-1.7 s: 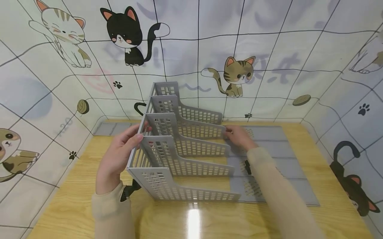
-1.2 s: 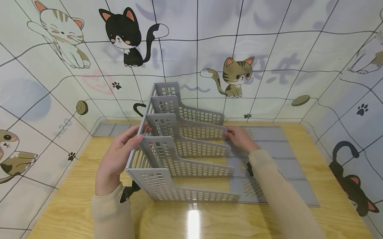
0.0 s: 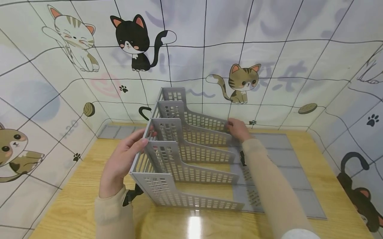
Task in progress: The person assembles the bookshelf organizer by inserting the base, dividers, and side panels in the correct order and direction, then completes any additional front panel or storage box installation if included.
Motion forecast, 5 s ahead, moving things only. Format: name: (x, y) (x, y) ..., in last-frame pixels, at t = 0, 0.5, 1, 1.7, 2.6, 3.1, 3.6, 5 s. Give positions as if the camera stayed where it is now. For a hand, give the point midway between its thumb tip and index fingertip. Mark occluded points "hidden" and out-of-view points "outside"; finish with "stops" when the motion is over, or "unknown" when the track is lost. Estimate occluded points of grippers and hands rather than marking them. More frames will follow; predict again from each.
gray file organizer with perforated dividers: (182, 154) (182, 154) (182, 154) (182, 153) (181, 154) hidden hidden (205, 154)
large gray back panel: (279, 170) (279, 170) (279, 170) (279, 170) (279, 170) (269, 171) (258, 171) (232, 179)
right hand: (229, 126) (231, 126) (230, 128) (229, 131) (288, 147) unknown

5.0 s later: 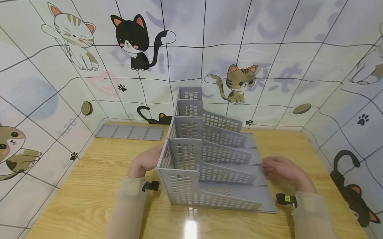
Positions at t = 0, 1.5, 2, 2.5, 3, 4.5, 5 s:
gray file organizer with perforated dividers: (203, 152) (213, 151) (213, 152) (213, 153) (210, 153) (235, 154) (235, 148)
large gray back panel: (230, 176) (227, 177) (228, 178) (227, 178) (227, 178) (275, 148) (270, 138)
left hand: (182, 150) (192, 149) (189, 152) (183, 137) (180, 139) (176, 170) (188, 173)
right hand: (265, 162) (260, 162) (261, 163) (259, 165) (260, 166) (301, 138) (294, 150)

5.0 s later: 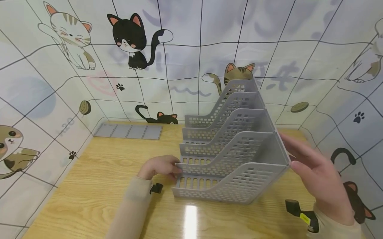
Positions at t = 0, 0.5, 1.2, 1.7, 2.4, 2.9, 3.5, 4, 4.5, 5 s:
gray file organizer with perforated dividers: (232, 146) (238, 145) (249, 149) (248, 150) (243, 150) (241, 150) (241, 150) (241, 151) (235, 147) (234, 144)
large gray back panel: (266, 136) (272, 133) (281, 133) (280, 133) (276, 136) (275, 137) (274, 137) (274, 138) (265, 135) (264, 132)
narrow gray front panel: (128, 131) (128, 131) (128, 131) (128, 132) (150, 142) (152, 143) (152, 143) (151, 152) (163, 153) (170, 147)
left hand: (186, 171) (192, 179) (174, 147) (159, 138) (168, 156) (155, 141) (157, 140) (155, 149) (166, 148) (172, 140)
right hand: (290, 149) (299, 143) (327, 135) (320, 138) (312, 145) (309, 146) (308, 145) (302, 157) (282, 164) (281, 164)

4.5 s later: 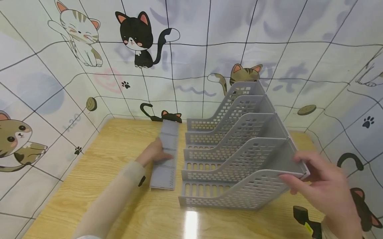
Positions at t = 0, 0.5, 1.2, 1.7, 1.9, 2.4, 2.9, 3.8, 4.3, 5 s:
narrow gray front panel: (166, 152) (173, 147) (170, 142) (169, 143) (169, 143) (170, 144) (171, 143) (174, 142) (179, 142) (178, 141)
left hand: (169, 148) (176, 139) (171, 133) (171, 133) (171, 133) (173, 134) (172, 134) (177, 129) (186, 129) (185, 128)

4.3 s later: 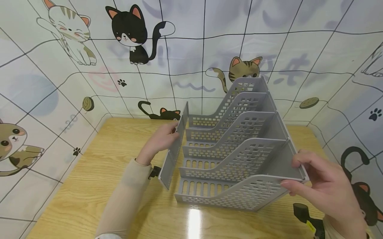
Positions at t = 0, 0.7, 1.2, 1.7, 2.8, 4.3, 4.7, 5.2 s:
narrow gray front panel: (175, 142) (175, 141) (178, 143) (179, 144) (181, 148) (182, 153) stops
left hand: (183, 128) (183, 127) (186, 130) (187, 132) (187, 141) (187, 130) (187, 129) (190, 119)
right hand: (286, 175) (287, 175) (287, 175) (288, 175) (290, 174) (294, 148) (295, 148) (288, 157)

